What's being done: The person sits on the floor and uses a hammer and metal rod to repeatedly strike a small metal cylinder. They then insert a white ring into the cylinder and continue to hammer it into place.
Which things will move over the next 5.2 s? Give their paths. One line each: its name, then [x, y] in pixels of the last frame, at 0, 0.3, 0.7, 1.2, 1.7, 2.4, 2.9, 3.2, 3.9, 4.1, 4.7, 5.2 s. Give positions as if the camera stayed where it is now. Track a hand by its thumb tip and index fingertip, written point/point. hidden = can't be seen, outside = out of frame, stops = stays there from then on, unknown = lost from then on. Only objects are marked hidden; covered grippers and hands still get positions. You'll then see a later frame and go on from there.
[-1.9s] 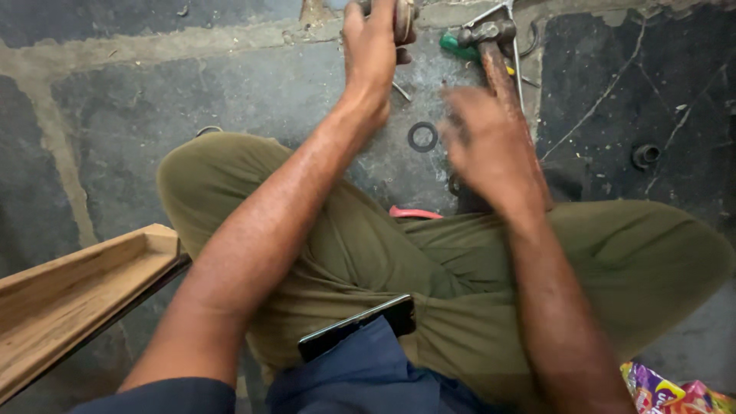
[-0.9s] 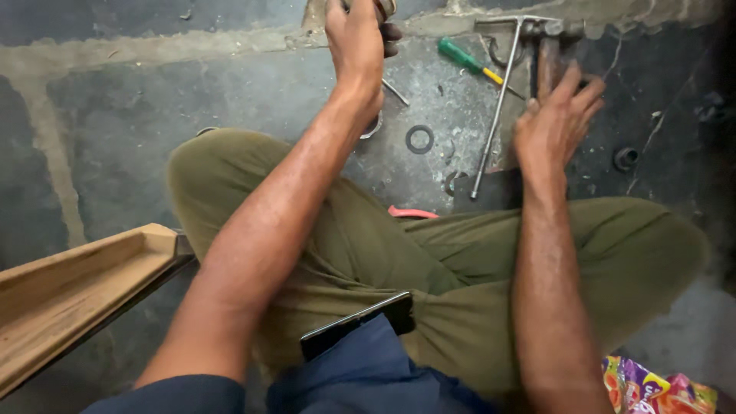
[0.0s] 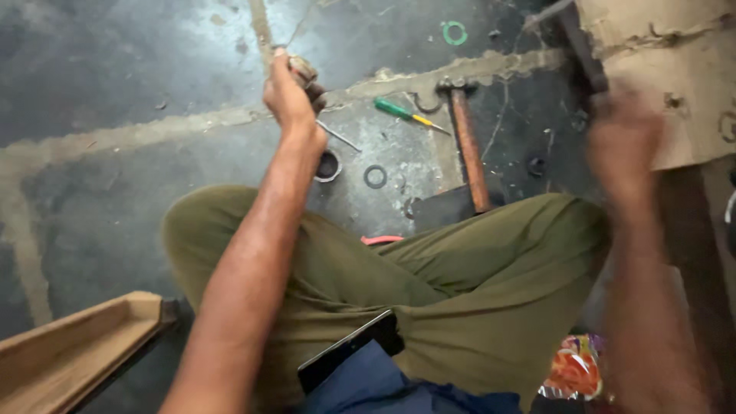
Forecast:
wooden-handled hammer: [467, 144] [467, 144] [467, 144] [467, 144] [467, 144] [467, 144] [467, 144] [467, 144] [467, 144] [467, 144] [498, 121] [552, 108]
short hollow metal cylinder: [327, 166] [327, 166] [327, 166] [324, 171] [401, 187] [413, 177] [421, 170] stops
left hand: [276, 50]/[297, 68] [281, 49]/[301, 66] [277, 50]/[299, 65] [271, 48]/[296, 59] [273, 49]/[292, 61] [282, 49]/[297, 71] [285, 49]/[297, 72] [283, 54]/[296, 68] [292, 57]/[301, 72] [298, 59]/[307, 74] [300, 57]/[308, 73] [293, 57]/[301, 73]
right hand: [606, 109]/[601, 86] [645, 72]/[662, 55] [429, 134]/[429, 106] [325, 188]/[320, 156] [394, 205]/[401, 169] [395, 185]/[399, 142] [425, 134]/[414, 122] [437, 116]/[432, 97] [543, 123]/[561, 113] [523, 184]/[528, 180] [486, 150]/[515, 132] [523, 132]/[548, 114]

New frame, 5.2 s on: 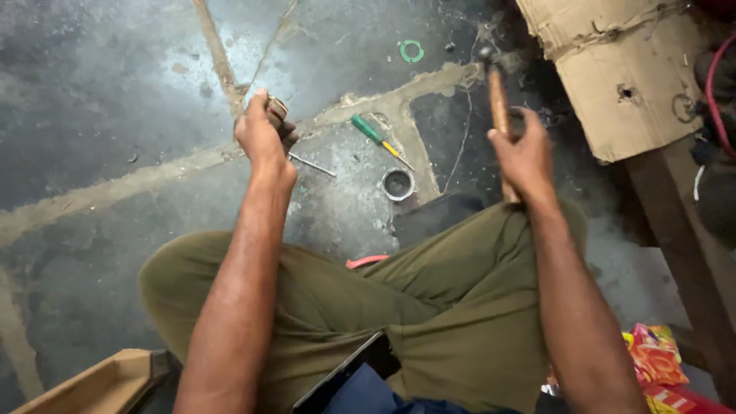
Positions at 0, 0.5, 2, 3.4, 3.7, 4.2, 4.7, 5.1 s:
small round motor coil assembly: [276, 110] [279, 110] [275, 98] [238, 124] [252, 119] [255, 135] [270, 128] [248, 132]
short hollow metal cylinder: [398, 184] [398, 184] [400, 179] [445, 147] [445, 147] [432, 154] [416, 176] [377, 159]
thin metal rod: [313, 164] [313, 164] [313, 164] [384, 125] hidden hidden hidden hidden
left hand: [259, 92]/[270, 106] [263, 92]/[275, 109] [256, 85]/[272, 101] [218, 108]/[231, 116] [232, 105]/[240, 111] [244, 116]/[250, 126] [280, 114]/[269, 120] [255, 114]/[245, 126]

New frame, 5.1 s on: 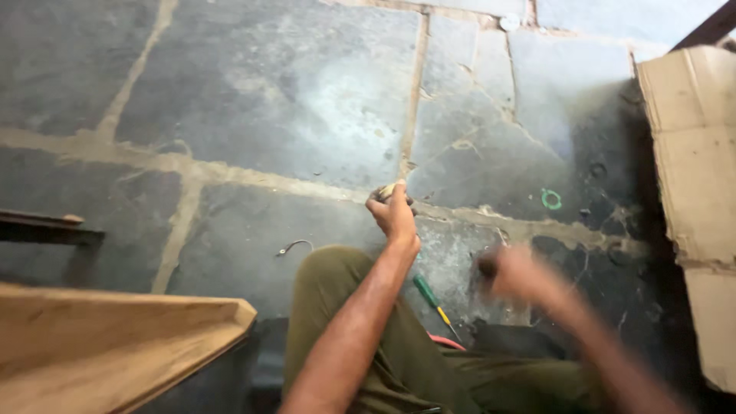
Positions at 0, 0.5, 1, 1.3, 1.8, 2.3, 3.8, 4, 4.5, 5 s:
small round motor coil assembly: [388, 193] [388, 192] [405, 195] [435, 216] [470, 255] [454, 224] [428, 203] [424, 205] [418, 197] [424, 202]
red-handled pliers: [446, 342] [446, 342] [446, 342] [446, 342] [446, 342] [446, 342] [446, 342] [429, 325] [568, 280] hidden
left hand: [402, 184]/[386, 188] [401, 180]/[385, 185] [419, 189]/[412, 193] [453, 225]/[443, 214] [479, 278]/[471, 237] [459, 225]/[455, 226] [436, 198]/[424, 194] [433, 197]/[423, 196] [421, 186]/[420, 195] [428, 196]/[428, 206]
right hand: [485, 273]/[479, 244] [455, 128]/[477, 81] [510, 293]/[541, 272] [496, 276]/[512, 261] [484, 271]/[486, 251] [451, 285]/[461, 270] [466, 300]/[483, 273] [415, 330]/[418, 313] [595, 272]/[591, 273] unknown

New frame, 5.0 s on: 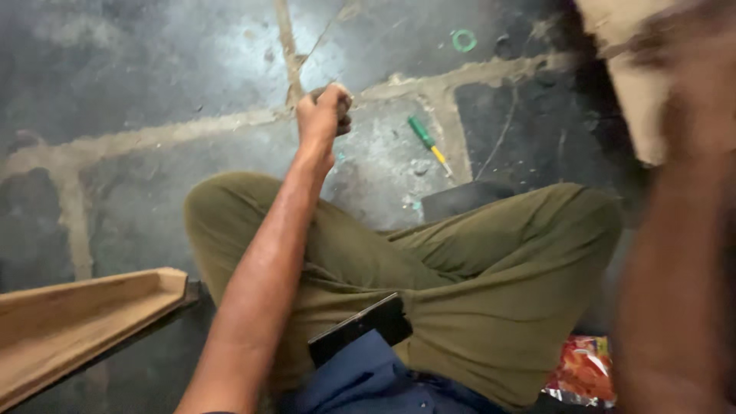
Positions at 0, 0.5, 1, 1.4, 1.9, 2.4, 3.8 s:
small round motor coil assembly: [336, 98] [339, 99] [340, 95] [374, 129] [334, 90] [338, 82] [333, 84]
green and yellow screwdriver: [430, 144] [430, 144] [430, 144] [407, 115] [344, 70] [352, 59] [353, 63]
left hand: [337, 90]/[342, 101] [350, 97]/[348, 101] [351, 88]/[353, 98] [389, 96]/[383, 127] [313, 68]/[330, 80] [309, 61]/[333, 75] [307, 63]/[330, 80]

